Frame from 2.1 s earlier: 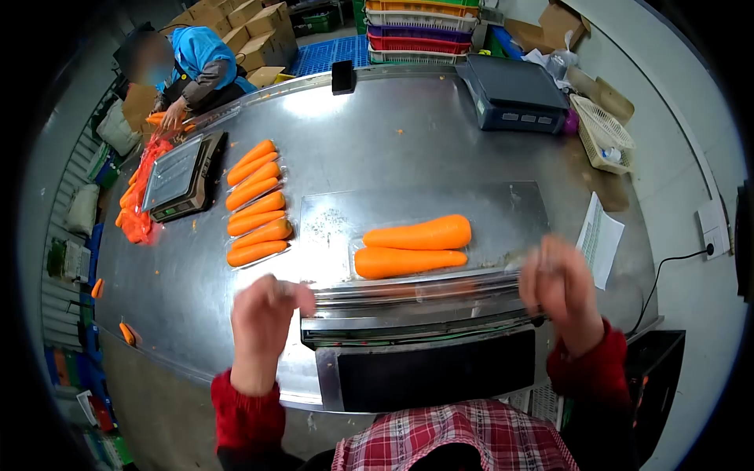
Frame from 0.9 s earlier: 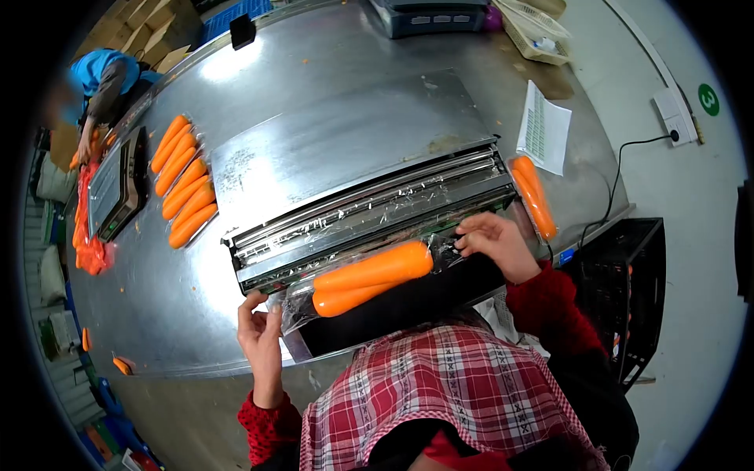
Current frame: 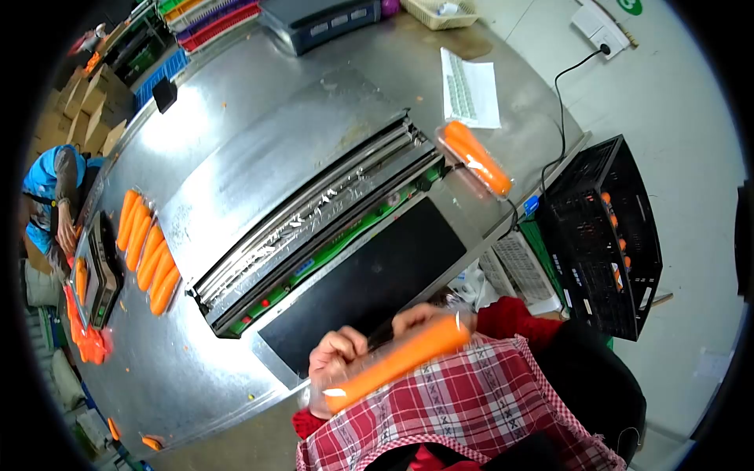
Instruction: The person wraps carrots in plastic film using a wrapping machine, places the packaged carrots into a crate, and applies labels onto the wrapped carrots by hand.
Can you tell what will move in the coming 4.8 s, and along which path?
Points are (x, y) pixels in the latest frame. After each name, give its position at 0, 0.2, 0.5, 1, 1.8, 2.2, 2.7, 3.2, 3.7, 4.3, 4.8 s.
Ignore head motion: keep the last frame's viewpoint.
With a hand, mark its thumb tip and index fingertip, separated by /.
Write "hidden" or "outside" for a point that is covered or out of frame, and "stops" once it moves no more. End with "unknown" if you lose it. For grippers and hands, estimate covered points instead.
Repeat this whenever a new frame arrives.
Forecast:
clear tray of two carrots: (395, 363) (410, 379) (462, 259) (502, 125) (501, 137) (487, 135) (495, 137) stops
clear tray of two carrots: (164, 286) (164, 286) (164, 286) (164, 286) (183, 295) (154, 307) (248, 181) stops
clear plastic wrapping film: hidden hidden hidden hidden hidden hidden hidden (254, 252) (235, 210) (219, 227) (247, 185)
left hand: (356, 359)/(359, 351) (401, 364)/(425, 334) (318, 288)/(295, 257) (158, 301)/(163, 298) (198, 305)/(166, 286) (167, 307)/(147, 300) (253, 210)/(217, 163) (184, 312)/(196, 331) (142, 265)/(156, 266) (124, 322)/(142, 332) (190, 220)/(191, 222)
right hand: (408, 347)/(400, 347) (422, 321)/(408, 321) (473, 215)/(450, 220) (536, 127)/(533, 137) (508, 138)/(513, 136) (480, 138)/(480, 132) (294, 150)/(293, 124) (353, 152)/(373, 170) (316, 176)/(321, 147) (343, 122)/(338, 123) (289, 123)/(290, 125)

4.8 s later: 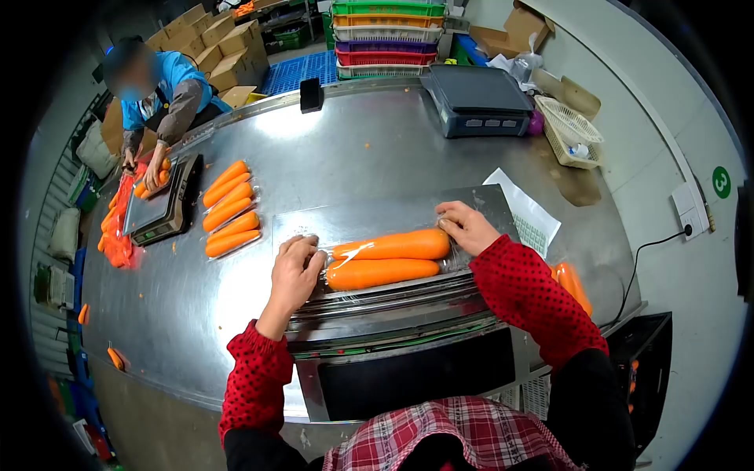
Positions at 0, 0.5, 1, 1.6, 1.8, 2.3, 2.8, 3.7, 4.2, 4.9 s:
clear tray of two carrots: (388, 259) (411, 372) (403, 366) (419, 412) (440, 452) (563, 318) (576, 296) (567, 294) stops
clear tray of two carrots: (233, 234) (233, 234) (233, 234) (233, 234) (233, 234) (233, 234) (232, 237) (381, 250) (388, 259) (388, 259)
clear plastic wrapping film: (384, 254) (410, 365) (405, 365) hidden hidden hidden hidden hidden (390, 313) (380, 255)
left hand: (317, 252)/(315, 252) (336, 377)/(336, 382) (318, 384)/(320, 390) (384, 422)/(382, 422) (436, 448)/(450, 436) (308, 316)/(291, 298) (252, 250)/(231, 226) (384, 281)/(391, 219) (310, 319)/(298, 334) (312, 249)/(314, 257)
right hand: (441, 222)/(439, 221) (474, 329)/(465, 331) (484, 354)/(483, 352) (457, 412)/(450, 404) (463, 437)/(458, 440) (585, 336)/(566, 324) (598, 311)/(607, 319) (449, 235)/(458, 209) (473, 295)/(481, 298) (435, 223)/(430, 223)

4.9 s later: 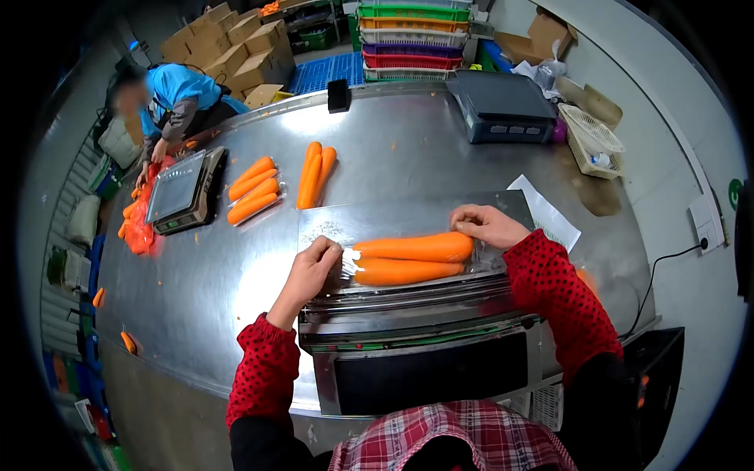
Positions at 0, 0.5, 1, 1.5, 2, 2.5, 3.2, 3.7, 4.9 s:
clear tray of two carrots: (411, 259) (425, 370) (423, 357) (422, 366) (435, 433) (551, 346) (596, 307) (588, 289) (555, 238)
clear tray with a small carrot: (306, 175) (306, 175) (306, 175) (306, 175) (306, 175) (306, 175) (303, 176) (308, 181) (322, 189)
large carrot: (325, 171) (325, 171) (325, 171) (325, 171) (325, 171) (325, 171) (325, 171) (325, 171) (359, 180)
large carrot: (313, 178) (313, 178) (313, 178) (313, 178) (313, 178) (313, 178) (308, 173) hidden (361, 210)
clear plastic wrapping film: (403, 254) (421, 363) (420, 356) (419, 365) hidden hidden hidden hidden hidden
left hand: (337, 245)/(338, 253) (342, 362)/(343, 361) (315, 364)/(320, 368) (322, 379)/(327, 388) (402, 425)/(401, 425) (407, 294)/(399, 287) (312, 179)/(298, 172) (315, 181)/(304, 172) (330, 191)/(316, 186)
right hand: (458, 225)/(453, 226) (491, 337)/(483, 341) (496, 343)/(494, 344) (507, 346)/(503, 354) (462, 419)/(457, 422) (587, 350)/(570, 340) (622, 318)/(627, 322) (599, 282)/(603, 276) (376, 160)/(374, 169)

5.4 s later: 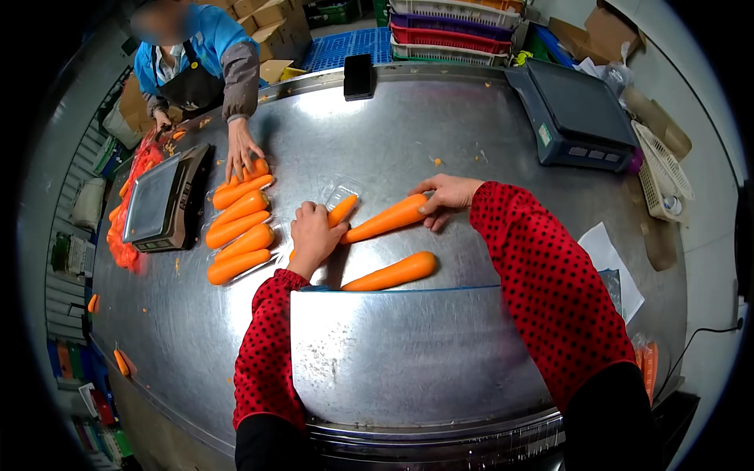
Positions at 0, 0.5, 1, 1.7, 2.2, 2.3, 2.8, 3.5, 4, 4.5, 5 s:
clear tray with a small carrot: (331, 219) (333, 219) (326, 220) (343, 243) (344, 256) (326, 258) (341, 243) (498, 376) (464, 381) (466, 390) (477, 403)
large carrot: (390, 218) (390, 218) (385, 220) (346, 216) (345, 230) (342, 231) (346, 222) (551, 401) (511, 432) outside (509, 470)
large carrot: (392, 273) (392, 273) (392, 273) (392, 273) (382, 253) (358, 249) (362, 235) (536, 388) (547, 424) (477, 407) (486, 405)
left hand: (342, 225)/(324, 217) (341, 225)/(325, 216) (335, 227)/(320, 218) (349, 265)/(323, 219) (326, 248)/(317, 237) (314, 247)/(306, 237) (344, 273)/(332, 220) (476, 417)/(506, 339) (425, 416)/(419, 390) (408, 408)/(402, 382) (420, 408)/(409, 379)
right hand: (421, 210)/(414, 200) (426, 210)/(414, 200) (419, 221)/(395, 194) (384, 209)/(367, 183) (421, 246)/(404, 228) (394, 245)/(375, 221) (370, 201)/(388, 206) (574, 353)/(579, 351) (586, 391)/(591, 367) (552, 377)/(569, 330) (557, 380)/(559, 361)

